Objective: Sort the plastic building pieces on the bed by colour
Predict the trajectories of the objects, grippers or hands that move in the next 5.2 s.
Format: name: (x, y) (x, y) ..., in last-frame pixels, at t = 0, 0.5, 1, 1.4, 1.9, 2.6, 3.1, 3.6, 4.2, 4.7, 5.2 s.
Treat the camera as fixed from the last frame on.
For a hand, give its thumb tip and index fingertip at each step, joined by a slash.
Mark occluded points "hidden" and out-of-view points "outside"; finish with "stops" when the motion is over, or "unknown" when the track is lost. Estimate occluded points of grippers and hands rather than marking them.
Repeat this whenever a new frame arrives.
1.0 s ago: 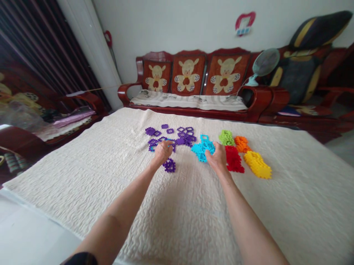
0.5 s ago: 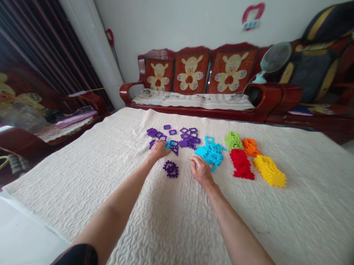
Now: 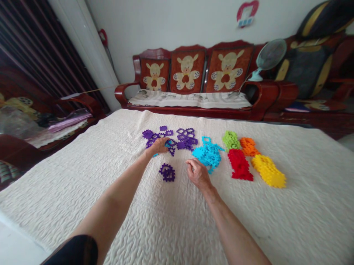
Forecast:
small light blue building piece: (169, 143) (167, 141) (164, 140) (198, 146) hidden hidden hidden hidden hidden hidden hidden
light blue square frame piece: (155, 155) (155, 155) (155, 155) (155, 155) (154, 152) (183, 144) hidden hidden hidden hidden hidden
round stack of purple pieces: (167, 173) (167, 173) (167, 173) (167, 173) (167, 173) (167, 173) (167, 173) (167, 173) (168, 173) (166, 168) (164, 163)
bunch of purple tiles: (186, 144) (186, 144) (186, 144) (186, 144) (186, 144) (186, 144) (190, 142) (182, 145) (177, 143) (179, 141) (168, 143)
left hand: (166, 148)/(170, 140) (166, 147)/(169, 137) (166, 144)/(162, 134) (198, 150)/(193, 138) (155, 154)/(155, 154) (181, 144)/(181, 147) (192, 139)/(195, 139) (186, 145)/(190, 141) (178, 162)/(180, 156) (174, 150)/(176, 147) (195, 138)/(193, 132)
right hand: (190, 165)/(185, 164) (190, 164)/(185, 164) (207, 158)/(206, 151) (211, 158)/(214, 150) stops

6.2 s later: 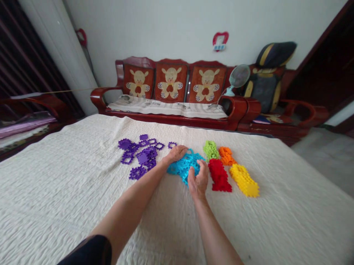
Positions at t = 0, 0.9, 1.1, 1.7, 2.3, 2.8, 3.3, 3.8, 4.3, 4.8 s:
light blue square frame piece: (188, 152) (187, 156) (187, 156) (187, 156) (187, 156) (188, 157) (202, 157) (200, 158) (199, 156) (197, 156)
left hand: (190, 151)/(189, 148) (170, 149)/(175, 146) (168, 147)/(173, 145) (169, 147)/(172, 146) (167, 145)/(169, 143) (168, 144)/(169, 144) (167, 145)/(169, 144) (168, 145)/(169, 144) (168, 144)/(169, 144) (171, 152)/(175, 151)
right hand: (194, 167)/(197, 161) (191, 169)/(192, 164) (191, 168)/(191, 164) (198, 160)/(195, 156) (191, 151)/(188, 151) (190, 156)/(187, 155) (204, 148)/(199, 148) (202, 165)/(199, 161) (203, 168)/(200, 164) (202, 167)/(196, 162)

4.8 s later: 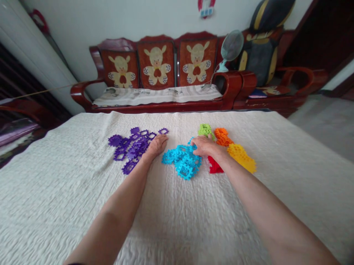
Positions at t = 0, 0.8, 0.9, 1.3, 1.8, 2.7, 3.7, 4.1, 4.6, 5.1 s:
light blue square frame piece: (191, 141) (193, 143) (193, 143) (192, 142) (195, 134) (190, 132) stops
left hand: (165, 141)/(169, 140) (155, 148)/(160, 146) stops
right hand: (197, 151)/(191, 148) (196, 151)/(191, 147) (196, 152)/(191, 147) (196, 152)/(191, 147) (197, 141)/(192, 132) (194, 135)/(189, 134) (195, 142)/(191, 140) (189, 153)/(186, 151) (172, 160)/(167, 152) (169, 162)/(168, 153)

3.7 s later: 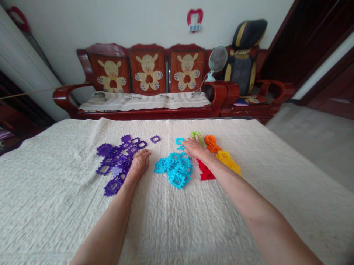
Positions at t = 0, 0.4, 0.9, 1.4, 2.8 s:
light blue open frame piece: (160, 167) (160, 167) (160, 167) (160, 165) (161, 154)
right hand: (186, 149)/(183, 148) (181, 161)/(178, 159) (164, 168)/(159, 160) (162, 171)/(160, 162) (172, 151)/(171, 149)

